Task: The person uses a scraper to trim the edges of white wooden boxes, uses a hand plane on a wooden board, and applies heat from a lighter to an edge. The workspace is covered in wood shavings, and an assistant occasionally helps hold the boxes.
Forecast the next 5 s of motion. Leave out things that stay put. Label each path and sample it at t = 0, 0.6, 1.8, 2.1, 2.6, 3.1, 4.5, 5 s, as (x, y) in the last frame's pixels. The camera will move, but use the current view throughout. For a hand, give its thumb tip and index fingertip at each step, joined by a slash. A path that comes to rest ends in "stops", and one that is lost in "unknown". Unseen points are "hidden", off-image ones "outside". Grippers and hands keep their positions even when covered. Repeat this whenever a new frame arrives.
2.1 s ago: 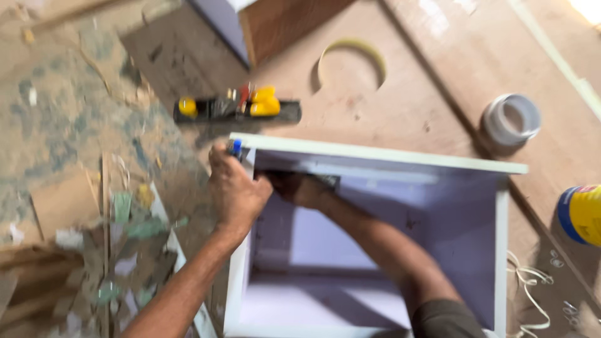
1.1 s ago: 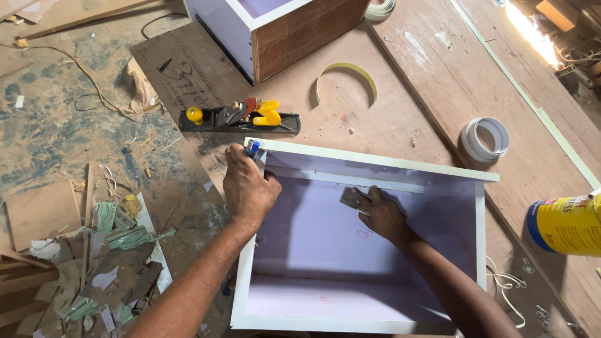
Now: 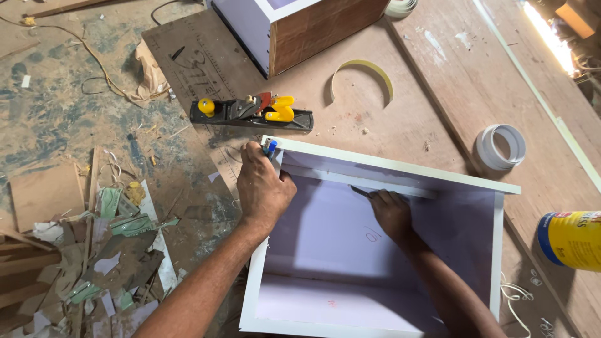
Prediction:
white wooden box with lavender interior: (376, 244) (382, 244) (386, 245) (387, 251) (391, 254) (394, 252) (382, 226) (373, 231)
dark metal scraper blade: (371, 194) (382, 193) (384, 196) (353, 196) (350, 211) (343, 192) (394, 182) (409, 188)
blue lighter: (269, 147) (272, 147) (277, 147) (274, 148) (270, 145) (289, 134) (347, 120) (337, 121)
left hand: (278, 176)/(258, 148) (279, 174)/(261, 147) (283, 174)/(264, 144) (286, 173)/(267, 149) (289, 171)/(267, 149) (305, 156)/(293, 123) (328, 140)/(348, 122) (315, 138)/(337, 122)
right hand: (369, 200)/(371, 196) (371, 195)/(377, 196) (373, 197)/(378, 200) (346, 205)/(351, 205) (344, 204)/(371, 211) (344, 186)/(363, 196) (397, 179)/(411, 197) (417, 183)/(425, 200)

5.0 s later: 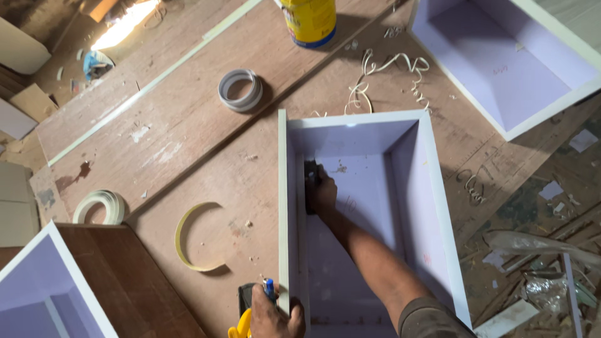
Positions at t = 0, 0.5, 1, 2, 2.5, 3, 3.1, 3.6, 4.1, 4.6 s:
white wooden box with lavender interior: (366, 225) (357, 223) (352, 225) (342, 203) (342, 206) (334, 206) (330, 203) (364, 209) (359, 202) (356, 200)
dark metal scraper blade: (311, 184) (345, 192) (342, 280) (342, 308) hidden hidden hidden (343, 312) (342, 311) (359, 317)
blue lighter: (269, 288) (268, 265) (267, 267) (274, 257) (277, 261) (273, 263) (268, 259) (277, 265) (276, 259) (278, 258)
left hand: (292, 308)/(270, 289) (292, 285)/(269, 272) (286, 283)/(262, 275) (297, 278)/(264, 267) (297, 278)/(264, 268) (293, 279)/(263, 271) (292, 278)/(259, 271) (302, 276)/(271, 270) (301, 273)/(272, 269) (304, 275)/(269, 264)
right hand: (305, 179)/(318, 167) (330, 188)/(344, 182) (339, 289)/(325, 273) (347, 312)/(341, 316) (341, 307)/(338, 309) (346, 309)/(341, 311) (346, 310)/(350, 314) (332, 308)/(326, 308) (335, 313)/(344, 321) (328, 310)/(337, 311)

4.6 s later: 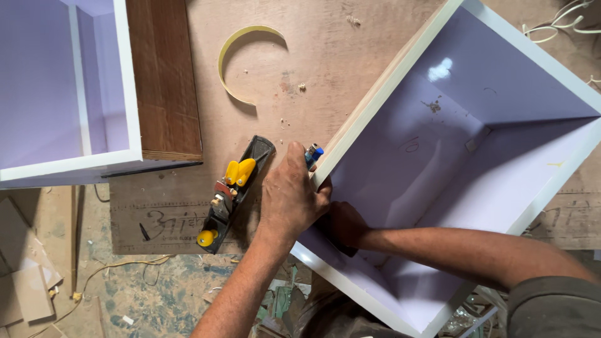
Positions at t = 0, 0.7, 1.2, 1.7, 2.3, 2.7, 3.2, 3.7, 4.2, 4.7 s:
white wooden box with lavender interior: (446, 164) (449, 167) (449, 178) (452, 179) (443, 186) (447, 168) (441, 162) (438, 162) (435, 167) (433, 159)
dark metal scraper blade: (335, 238) (339, 229) (334, 237) (333, 236) (355, 234) (360, 211) (353, 208) (356, 220) (353, 237) (355, 241)
left hand: (325, 187)/(301, 155) (327, 192)/(302, 165) (326, 188)/(307, 161) (326, 190)/(306, 167) (324, 189)/(302, 168) (324, 188)/(303, 162) (321, 191)/(298, 161) (321, 188)/(299, 159) (320, 190)/(299, 160) (319, 190)/(296, 164)
right hand: (314, 215)/(320, 220) (322, 215)/(327, 215) (321, 222)/(321, 222) (320, 214)/(321, 215) (352, 238)/(344, 228) (374, 223)/(343, 206) (367, 217)/(336, 220) (377, 224)/(340, 226) (368, 236)/(335, 243) (360, 254)/(351, 222)

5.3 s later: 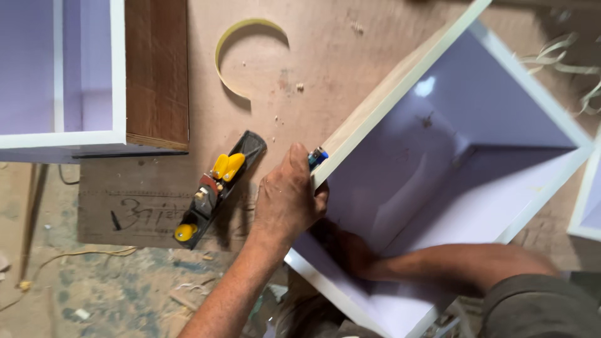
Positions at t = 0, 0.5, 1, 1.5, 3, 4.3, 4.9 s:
white wooden box with lavender interior: (437, 178) (441, 169) (441, 172) (443, 177) (452, 162) (450, 161) (441, 167)
dark metal scraper blade: (331, 238) (334, 234) (323, 228) (335, 218) (324, 217) (332, 218) (332, 230)
left hand: (321, 188)/(301, 160) (322, 179)/(301, 155) (324, 187)/(302, 156) (325, 187)/(304, 153) (326, 185)/(306, 155) (329, 182)/(310, 153) (331, 179)/(310, 133)
right hand: (325, 234)/(323, 221) (336, 239)/(332, 219) (323, 232)/(319, 218) (337, 231)/(329, 206) (324, 222)/(325, 216) (325, 220)/(327, 216) (331, 212)/(330, 209)

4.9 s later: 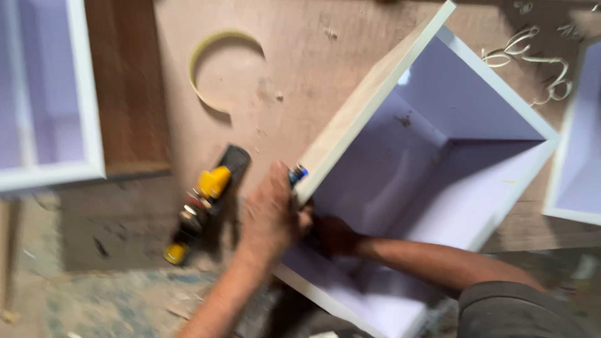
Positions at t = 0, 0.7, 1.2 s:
white wooden box with lavender interior: (411, 180) (420, 180) (438, 181)
dark metal scraper blade: (316, 238) (325, 239) (358, 200)
blue lighter: (297, 175) (299, 172) (331, 238)
left hand: (310, 197)/(286, 157) (310, 201)/(288, 175) (321, 225)/(330, 205)
right hand: (313, 221)/(312, 218) (312, 238)/(312, 233) (358, 201)/(346, 176)

